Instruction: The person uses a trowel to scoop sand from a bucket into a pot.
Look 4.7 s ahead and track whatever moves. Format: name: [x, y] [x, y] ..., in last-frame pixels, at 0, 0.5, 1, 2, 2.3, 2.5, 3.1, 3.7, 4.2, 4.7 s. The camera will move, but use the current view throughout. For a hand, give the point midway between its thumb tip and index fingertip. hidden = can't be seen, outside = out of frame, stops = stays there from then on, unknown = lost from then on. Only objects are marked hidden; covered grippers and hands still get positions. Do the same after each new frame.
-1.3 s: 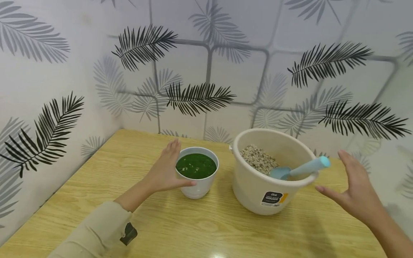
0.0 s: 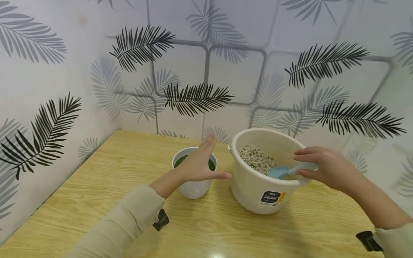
light blue plastic trowel: [294, 171] [291, 172] [290, 172] [289, 171] [285, 168] [284, 170] [283, 172] [276, 174] stops
left hand: [222, 150] [239, 151] [243, 149] stops
right hand: [289, 164] [289, 168] [288, 169] [288, 168] [284, 166] [283, 167] [286, 172] [278, 174] [274, 174] [271, 173]

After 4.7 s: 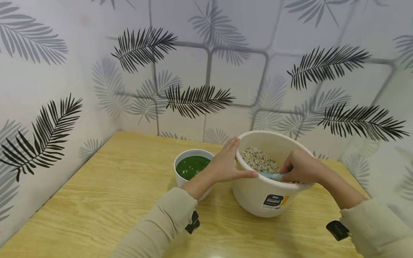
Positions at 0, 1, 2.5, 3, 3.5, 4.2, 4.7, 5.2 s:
light blue plastic trowel: [276, 177] [275, 176] [276, 157] [280, 157] [282, 159] [281, 160] stops
left hand: [246, 152] [246, 153] [245, 153] [245, 153] [245, 153] [244, 152] [230, 155] [213, 157]
right hand: [274, 175] [273, 175] [280, 159] [285, 160] [288, 163] [288, 164] [290, 166] [294, 168]

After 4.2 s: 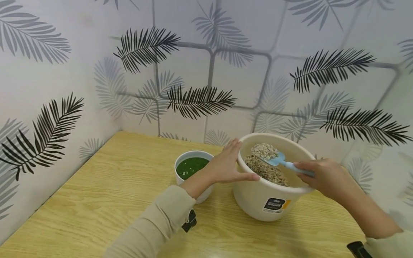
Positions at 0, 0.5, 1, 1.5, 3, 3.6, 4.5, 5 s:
light blue plastic trowel: [283, 163] [284, 164] [286, 165] [287, 164] [284, 163] [282, 161] [274, 161] [263, 158]
left hand: [246, 155] [231, 157] [215, 159] [202, 161] [190, 164] unknown
right hand: [291, 167] [292, 169] [296, 171] [297, 171] [289, 169] [289, 168] [285, 169] [275, 165]

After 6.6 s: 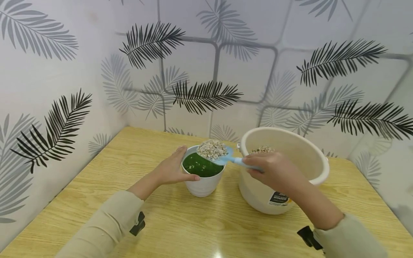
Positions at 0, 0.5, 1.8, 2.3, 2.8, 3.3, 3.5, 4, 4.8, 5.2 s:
light blue plastic trowel: [231, 159] [220, 164] [214, 158] [215, 158] [213, 155] [215, 154] [216, 154] [218, 156] stops
right hand: [242, 163] [236, 168] [230, 160] [232, 159] [230, 158] [231, 159] [231, 158] [234, 159] [237, 160] [238, 159]

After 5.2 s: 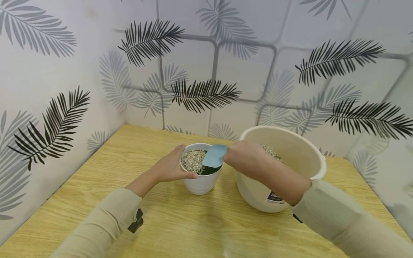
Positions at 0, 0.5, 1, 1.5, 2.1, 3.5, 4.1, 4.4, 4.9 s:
light blue plastic trowel: [218, 155] [220, 157] [226, 154] [248, 145] [275, 146] [297, 168] [293, 174] stops
right hand: [236, 157] [238, 159] [246, 158] [259, 151] [287, 153] [304, 171] [298, 167] [300, 169] [294, 172]

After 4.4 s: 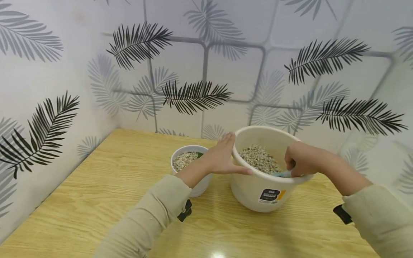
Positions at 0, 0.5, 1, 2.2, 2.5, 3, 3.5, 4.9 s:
light blue plastic trowel: [285, 173] [284, 173] [279, 173] [269, 155] [272, 154] [274, 153] [278, 152] [277, 157]
right hand: [289, 168] [285, 171] [283, 169] [273, 161] [274, 158] [277, 157] [282, 156] [284, 163]

